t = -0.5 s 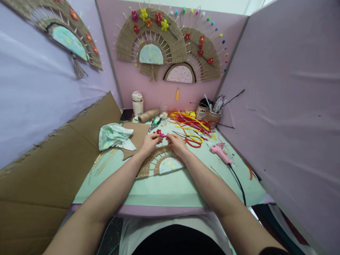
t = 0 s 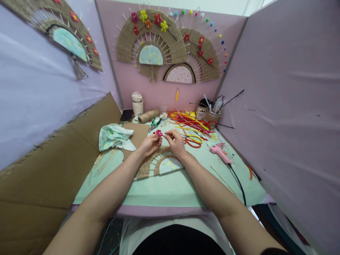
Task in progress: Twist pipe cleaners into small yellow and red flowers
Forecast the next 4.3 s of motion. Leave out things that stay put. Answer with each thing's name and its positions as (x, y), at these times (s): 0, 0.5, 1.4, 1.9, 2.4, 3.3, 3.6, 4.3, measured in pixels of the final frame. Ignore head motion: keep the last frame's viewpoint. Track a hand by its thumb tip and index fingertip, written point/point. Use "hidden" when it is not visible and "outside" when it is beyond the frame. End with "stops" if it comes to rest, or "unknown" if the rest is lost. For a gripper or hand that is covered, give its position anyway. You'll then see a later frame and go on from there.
left hand: (161, 136)/(161, 136) (162, 135)/(161, 139) (161, 134)/(161, 137) (162, 135)/(163, 138) (162, 136)/(163, 140) (160, 138)/(158, 141) (161, 140)/(157, 144) (162, 138)/(160, 141)

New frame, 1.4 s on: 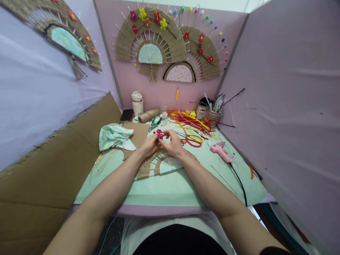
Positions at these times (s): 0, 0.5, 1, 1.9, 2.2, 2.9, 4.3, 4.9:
left hand: (161, 134)/(161, 136) (162, 135)/(163, 138) (162, 136)/(163, 140) (160, 137)/(158, 141) (161, 139)/(157, 144) (162, 138)/(160, 141) (164, 136)/(162, 136) (164, 137)/(160, 137)
right hand: (161, 139)/(162, 134) (163, 138)/(161, 137) (164, 137)/(164, 138) (164, 135)/(161, 133) (162, 138)/(159, 136) (162, 138)/(161, 137) (164, 136)/(165, 140) (163, 139)/(164, 144)

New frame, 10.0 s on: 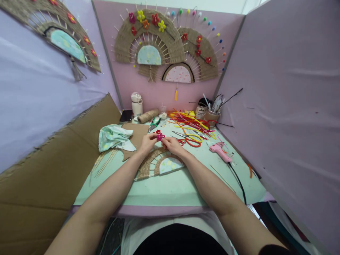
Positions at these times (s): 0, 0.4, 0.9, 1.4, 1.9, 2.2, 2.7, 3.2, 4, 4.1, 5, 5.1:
magenta pipe-cleaner flower: (160, 137) (162, 139) (159, 135) (161, 137) (159, 137) (163, 134) (161, 137) (160, 139) (166, 135) (166, 137) (170, 123) (170, 123)
left hand: (161, 138)/(161, 136) (162, 139)/(162, 138) (160, 137)/(159, 134) (162, 139)/(161, 137) (164, 139)/(163, 138) (162, 137)/(161, 135) (162, 137)/(161, 135) (161, 137)/(160, 137) (152, 130)/(151, 130) (147, 129)/(146, 129) (156, 143)/(156, 135) (156, 143)/(156, 134)
right hand: (162, 140)/(163, 146) (164, 141)/(166, 147) (162, 138)/(161, 144) (163, 139)/(164, 145) (162, 138)/(162, 137) (166, 134)/(165, 137) (164, 136)/(164, 139) (162, 137)/(163, 141) (168, 135)/(167, 138) (169, 136)/(168, 138) (174, 135)/(173, 136) (178, 133)/(177, 135)

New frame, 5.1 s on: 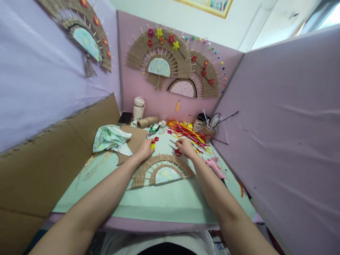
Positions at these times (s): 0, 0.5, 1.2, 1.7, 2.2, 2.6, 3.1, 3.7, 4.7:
long red pipe cleaner: hidden hidden (202, 115) (204, 119) (181, 151) (157, 170) (144, 175) (144, 172) (148, 169)
left hand: (154, 150)/(155, 141) (150, 136)/(148, 133) (146, 138)/(143, 132) (147, 138)/(146, 134) (156, 136)/(158, 137) (160, 140)/(159, 144) (164, 147)/(162, 149) stops
right hand: (177, 143)/(176, 145) (198, 135)/(197, 134) (199, 118)/(198, 114) (202, 117)/(201, 115) (171, 136)/(168, 134) (161, 149)/(158, 148) (167, 150)/(162, 147) (164, 151)/(159, 146) (167, 150)/(163, 149)

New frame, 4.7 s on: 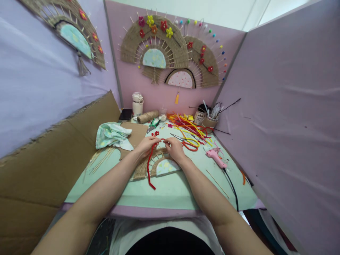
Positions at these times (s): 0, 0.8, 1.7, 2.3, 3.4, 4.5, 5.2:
long red pipe cleaner: (149, 162) (152, 164) (152, 164) (152, 164) (153, 166) (155, 169) (172, 162)

